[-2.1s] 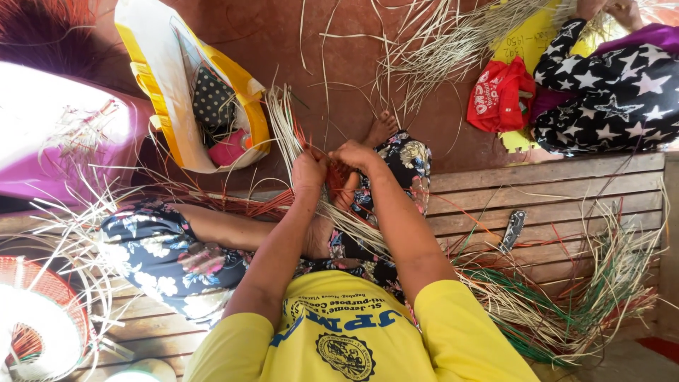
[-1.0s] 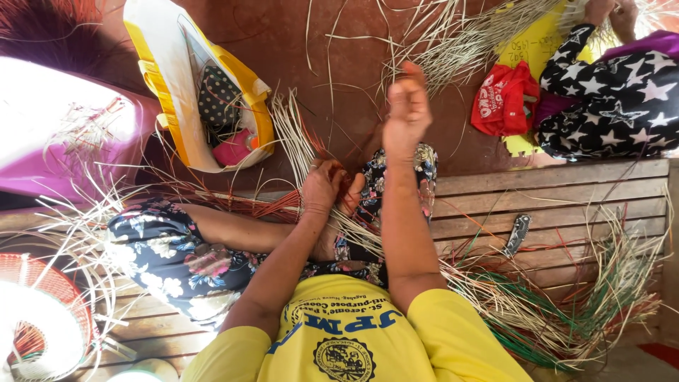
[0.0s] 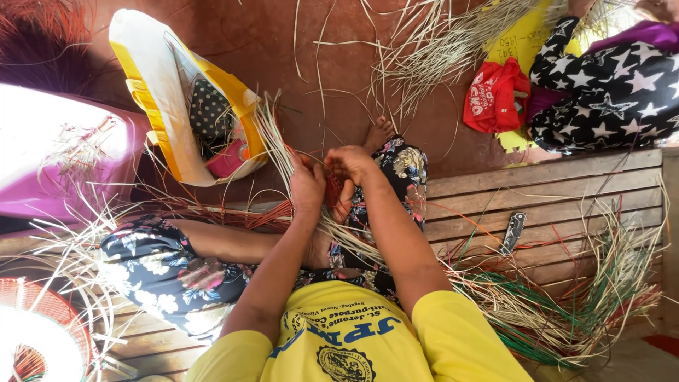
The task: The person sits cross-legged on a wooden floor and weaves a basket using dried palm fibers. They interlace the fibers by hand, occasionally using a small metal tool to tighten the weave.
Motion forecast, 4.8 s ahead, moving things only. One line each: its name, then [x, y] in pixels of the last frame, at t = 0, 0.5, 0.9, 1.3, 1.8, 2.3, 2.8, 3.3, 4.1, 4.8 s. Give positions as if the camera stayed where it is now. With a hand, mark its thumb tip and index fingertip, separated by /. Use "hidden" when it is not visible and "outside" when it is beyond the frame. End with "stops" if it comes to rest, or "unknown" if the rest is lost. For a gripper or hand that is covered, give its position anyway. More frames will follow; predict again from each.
partly woven palm-fiber basket: [329, 191] [333, 193] [330, 189] [326, 191] [320, 176] [309, 192] [307, 194] [307, 189] [307, 194] [320, 192]
left hand: [321, 166]/[310, 164] [338, 173]/[330, 174] [324, 164]/[322, 167] [320, 163]/[310, 160] [304, 178]/[306, 182] [281, 193]/[284, 188] [283, 190]/[288, 187] [255, 172]/[265, 171] [269, 181]/[261, 177] [308, 188]/[314, 189]
right hand: [327, 152]/[328, 155] [368, 114]/[365, 116] [327, 159]/[331, 168] [374, 114]/[371, 117] [271, 198]/[263, 192] [327, 158]/[329, 157] stops

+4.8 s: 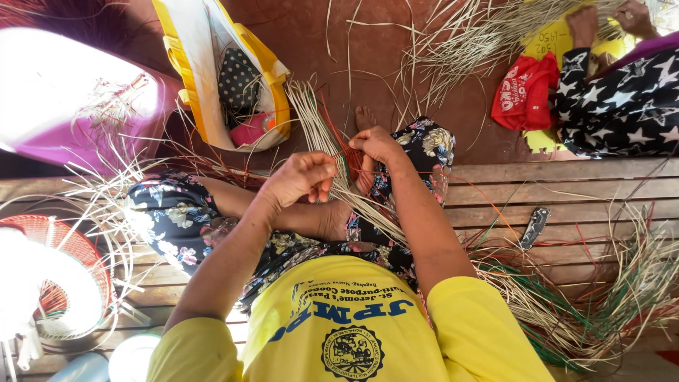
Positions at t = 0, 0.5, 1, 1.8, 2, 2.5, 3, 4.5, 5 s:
partly woven palm-fiber basket: [337, 178] [325, 177] [323, 182] [327, 183] stops
left hand: [329, 171]/[334, 172] [88, 188]/[84, 182] [138, 227]/[122, 241] [310, 167]/[303, 165] [307, 166]/[299, 164] [307, 166]/[304, 162] [314, 163]/[308, 160] [317, 165]/[311, 166] [311, 166]/[307, 165]
right hand: [348, 144]/[349, 143] [345, 143]/[347, 145] [342, 147]/[344, 148] [345, 147]/[346, 146] [346, 147]/[347, 147] [347, 148]/[347, 147] [347, 149]/[348, 148] [346, 169]/[348, 158] [331, 161]/[340, 158]

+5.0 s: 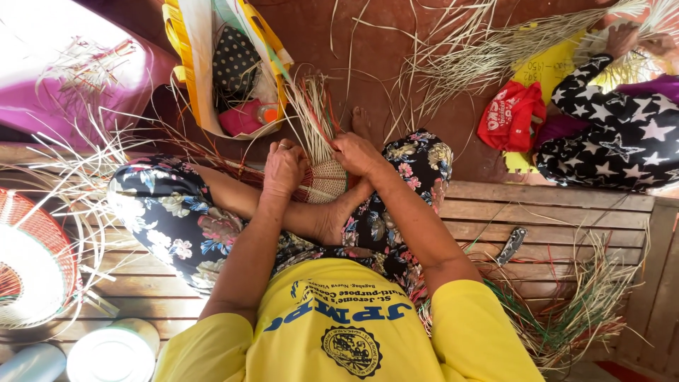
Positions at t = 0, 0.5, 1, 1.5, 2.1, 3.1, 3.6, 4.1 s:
right hand: [329, 158]/[338, 156] [323, 165]/[327, 161] [314, 171]/[321, 166] [315, 176]/[324, 169] [317, 170]/[332, 168] [313, 162]/[327, 162] [319, 160]/[328, 158] [321, 167]/[327, 161]

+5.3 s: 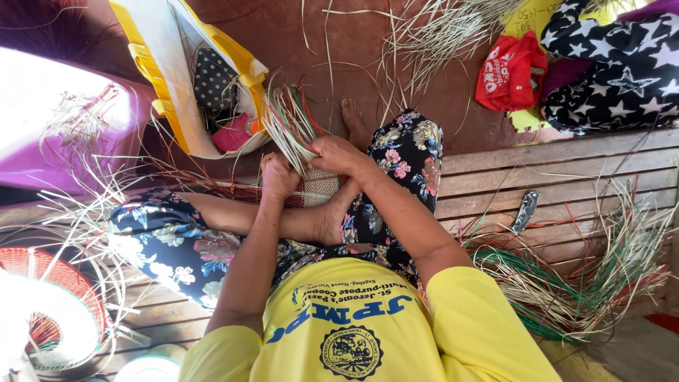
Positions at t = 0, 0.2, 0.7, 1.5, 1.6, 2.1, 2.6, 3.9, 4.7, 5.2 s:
right hand: [306, 167]/[319, 161] [306, 161]/[316, 159] [306, 167]/[318, 161] [312, 175]/[322, 166] [312, 170]/[320, 163] [314, 170]/[327, 163] [316, 174]/[323, 167] [321, 168]/[331, 163] [324, 169]/[335, 163] [320, 160]/[331, 158]

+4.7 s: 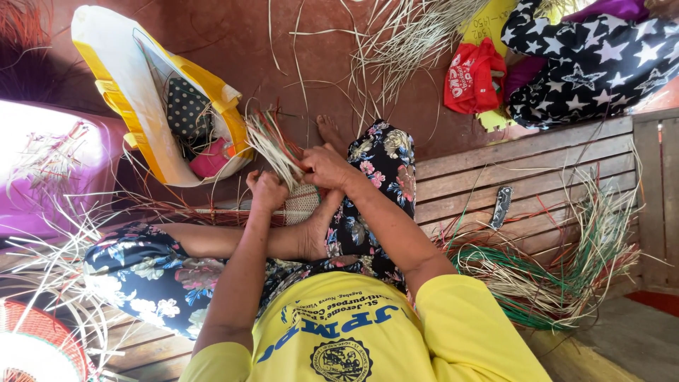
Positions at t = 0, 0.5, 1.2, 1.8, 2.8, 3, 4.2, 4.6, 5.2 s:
left hand: [285, 182]/[281, 184] [285, 180]/[281, 183] [288, 178]/[283, 184] [295, 175]/[286, 178] [290, 175]/[281, 180] [275, 173]/[276, 182] [289, 176]/[284, 183] stops
right hand: [299, 183]/[310, 176] [295, 175]/[305, 171] [294, 171]/[304, 168] [288, 164]/[300, 161] [300, 176]/[309, 171] [301, 177]/[307, 173] [296, 176]/[306, 157] [298, 173]/[311, 164] [303, 181]/[311, 172]

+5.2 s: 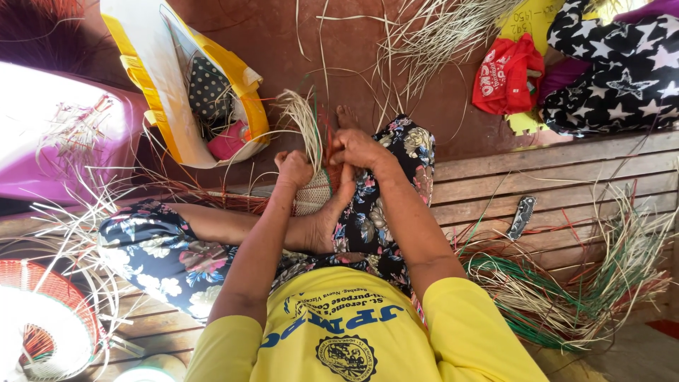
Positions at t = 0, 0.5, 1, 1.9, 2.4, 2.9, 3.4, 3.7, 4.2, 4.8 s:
right hand: [326, 167]/[335, 159] [323, 166]/[328, 159] [323, 154]/[329, 151] [323, 160]/[330, 158] [325, 165]/[333, 159] [327, 161]/[331, 159] [329, 159]/[335, 155] [326, 151]/[329, 148] [325, 158]/[325, 153] [326, 159]/[326, 155]

